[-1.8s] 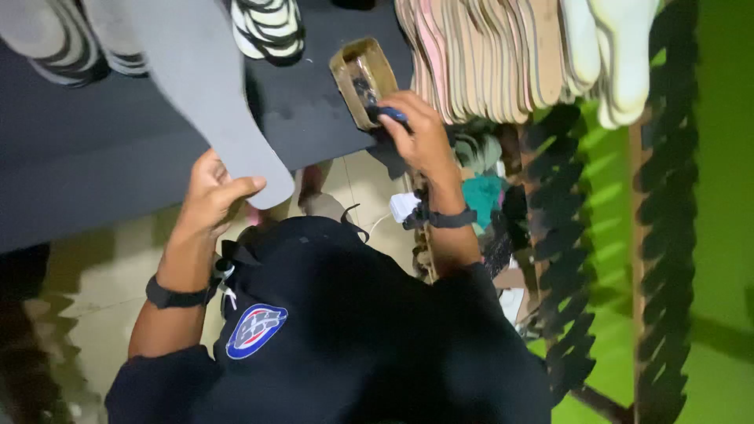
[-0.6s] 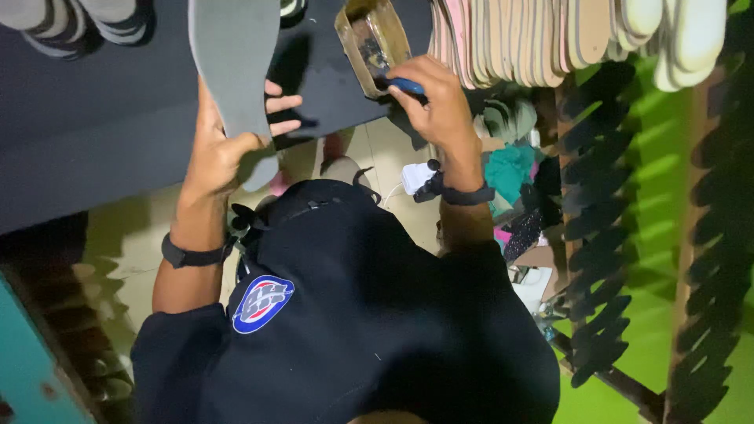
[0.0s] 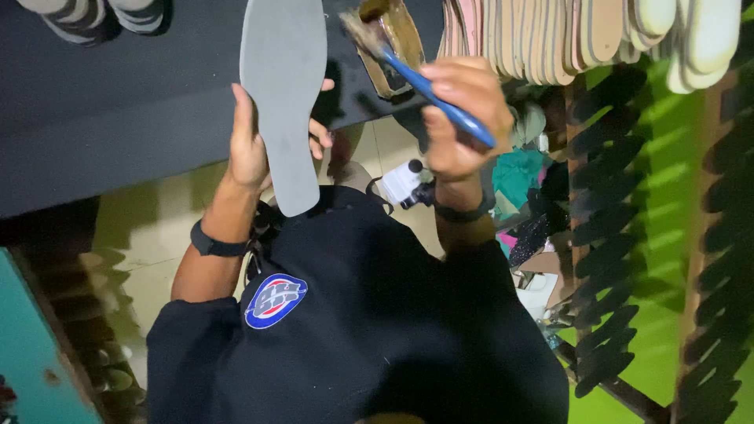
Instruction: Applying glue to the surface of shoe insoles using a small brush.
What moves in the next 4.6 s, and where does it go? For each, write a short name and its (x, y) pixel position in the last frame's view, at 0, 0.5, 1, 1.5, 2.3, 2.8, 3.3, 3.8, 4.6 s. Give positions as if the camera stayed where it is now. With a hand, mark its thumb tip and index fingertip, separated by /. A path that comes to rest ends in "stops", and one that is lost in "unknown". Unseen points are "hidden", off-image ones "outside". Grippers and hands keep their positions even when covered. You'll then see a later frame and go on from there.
gray foam insole: (285, 94) (281, 102) (261, 97) (270, 91) (271, 103) (277, 95) (300, 75) (325, 55) (321, 43)
blue-handled glue brush: (416, 80) (333, 135) (312, 159) (331, 128) (342, 149) (335, 152) (364, 90) (404, 102) (392, 103)
left hand: (232, 87)/(314, 71) (224, 87)/(297, 73) (200, 83)/(282, 70) (213, 85)/(286, 79) (207, 82)/(291, 74) (221, 80)/(294, 71) (253, 76)/(316, 74) (277, 62)/(344, 40) (290, 73)/(335, 40)
right hand: (426, 111)/(440, 85) (339, 154)/(340, 138) (320, 170)/(323, 157) (330, 142)/(335, 131) (349, 159)/(346, 148) (335, 165)/(338, 156) (367, 111)/(378, 98) (411, 117)/(417, 103) (399, 125)/(410, 109)

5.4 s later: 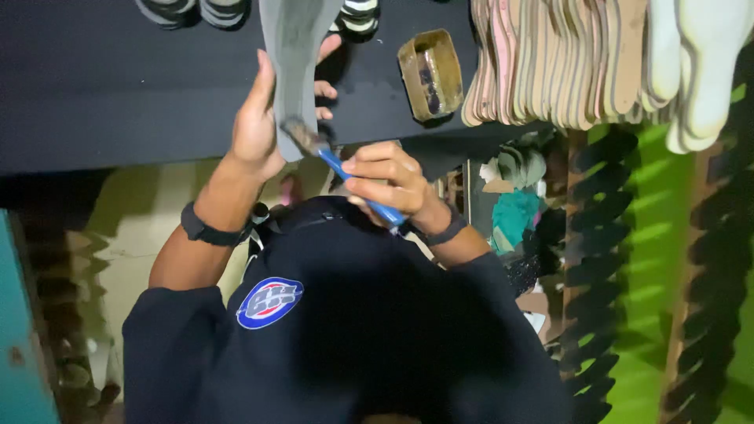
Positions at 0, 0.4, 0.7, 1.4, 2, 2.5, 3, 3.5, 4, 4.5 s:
gray foam insole: (296, 41) (300, 38) (267, 35) (283, 45) (303, 61) (306, 66) (316, 86) (326, 96) (359, 116) (331, 101)
blue-handled glue brush: (343, 172) (369, 113) (346, 161) (352, 153) (371, 110) (411, 70) (385, 66) (385, 80) (443, 92) (368, 152)
left hand: (256, 52)/(318, 32) (259, 53)/(326, 35) (222, 53)/(293, 21) (243, 55)/(316, 52) (262, 89)/(313, 82) (264, 96)/(317, 105) (283, 112)/(319, 109) (299, 126)/(324, 105) (323, 136)/(350, 129) (285, 115)/(326, 119)
right hand: (347, 192)/(353, 182) (374, 139)/(382, 124) (354, 175)/(353, 159) (358, 167)/(359, 152) (371, 129)/(380, 115) (407, 92)/(423, 72) (375, 86)/(388, 69) (382, 99)/(393, 82) (438, 104)/(450, 93) (369, 176)/(379, 160)

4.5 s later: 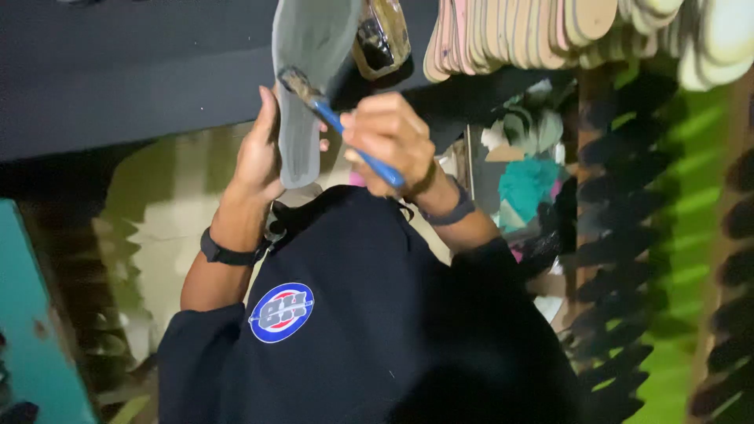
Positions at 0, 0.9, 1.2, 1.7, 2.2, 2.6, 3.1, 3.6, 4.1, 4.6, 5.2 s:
gray foam insole: (310, 68) (299, 65) (271, 67) (307, 64) (304, 71) (305, 69) (311, 54) (294, 52) (207, 108) (128, 205) outside
blue-handled glue brush: (341, 127) (361, 126) (351, 176) (361, 171) (344, 164) (388, 146) (529, 57) (505, 24) (505, 42) stops
left hand: (259, 90)/(308, 90) (254, 73)/(313, 49) (220, 66)/(284, 38) (253, 58)/(317, 35) (250, 58)/(309, 53) (253, 58)/(313, 50) (262, 57)/(321, 31) (258, 81)/(291, 52) (187, 143)/(220, 109) (131, 241)/(160, 193) outside/(6, 207)
right hand: (346, 154)/(353, 136) (356, 153)/(361, 132) (345, 196)/(344, 180) (366, 186)/(373, 177) (355, 196)/(363, 181) (395, 176)/(403, 161) (554, 80)/(563, 69) (521, 38)/(525, 26) (499, 76)/(505, 63) (412, 97)/(408, 99) (226, 96)/(223, 99)

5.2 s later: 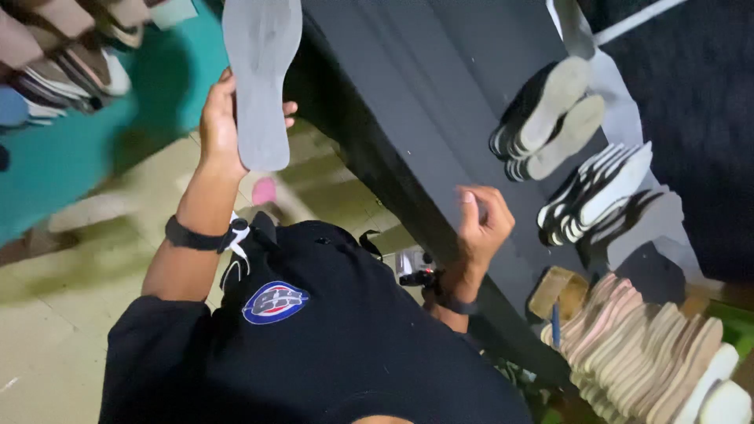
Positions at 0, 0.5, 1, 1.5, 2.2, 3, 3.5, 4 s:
gray foam insole: (262, 61) outside outside outside outside hidden hidden hidden
left hand: (232, 76)/(255, 63) outside outside outside outside (377, 122)/(383, 122) (516, 217)/(518, 219) (531, 190)/(527, 192)
right hand: (469, 193)/(465, 191) (459, 140)/(455, 140) (458, 117)/(456, 119) (457, 117)/(454, 119) (455, 160)/(454, 160) (442, 333)/(445, 333) (465, 384)/(467, 382) (486, 389)/(493, 388)

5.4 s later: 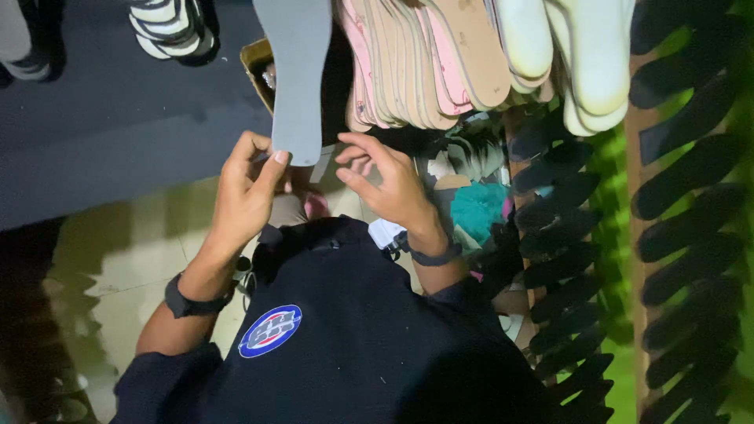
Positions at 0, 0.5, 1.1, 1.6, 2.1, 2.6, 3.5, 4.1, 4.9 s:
blue-handled glue brush: (273, 80) (273, 80) (327, 95) (368, 115) (398, 108) (260, 116) (248, 97) (248, 113) (248, 128)
gray foam insole: (297, 47) (157, 107) (167, 128) (195, 136) (223, 129) (222, 135) (201, 129) (188, 138) (181, 134)
left hand: (286, 154)/(281, 159) (229, 196)/(229, 159) (81, 136)/(209, 123) (133, 132)/(236, 131) (158, 116)/(248, 108) (164, 128)/(237, 119) (144, 123)/(226, 117) (119, 131)/(220, 125) (102, 128)/(195, 99)
right hand: (341, 173)/(342, 135) (291, 192)/(286, 169) (343, 134)/(341, 112) (369, 126)/(372, 112) (417, 117)/(423, 109) (302, 174)/(309, 144) (268, 147)/(278, 116) (262, 161)/(273, 133) (257, 175)/(268, 148)

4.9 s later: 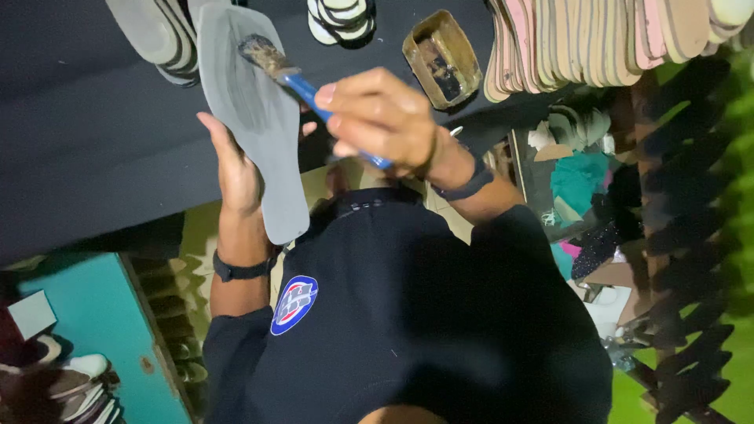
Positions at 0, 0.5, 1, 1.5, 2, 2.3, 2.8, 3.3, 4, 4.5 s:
blue-handled glue brush: (313, 101) (346, 92) (327, 185) (345, 144) (351, 129) (350, 180) (344, 172) (344, 137) (342, 184) (381, 80)
gray foam insole: (259, 118) (279, 110) (253, 97) (286, 81) (295, 67) (297, 70) (301, 80) (286, 90) (281, 83) (303, 79)
left hand: (194, 118)/(267, 81) (216, 112)/(296, 83) (181, 94)/(261, 52) (244, 89)/(318, 79) (255, 88)/(296, 48) (258, 76)/(301, 52) (275, 103)/(295, 66) (269, 116)/(283, 88) (261, 111)/(275, 76) (284, 135)/(303, 103)
right hand: (327, 151)/(336, 122) (361, 121)/(366, 97) (343, 213)/(342, 194) (354, 172)/(358, 154) (364, 156)/(369, 140) (354, 202)/(356, 183) (355, 198)/(359, 182) (347, 164)/(353, 148) (346, 203)/(350, 188) (387, 116)/(398, 91)

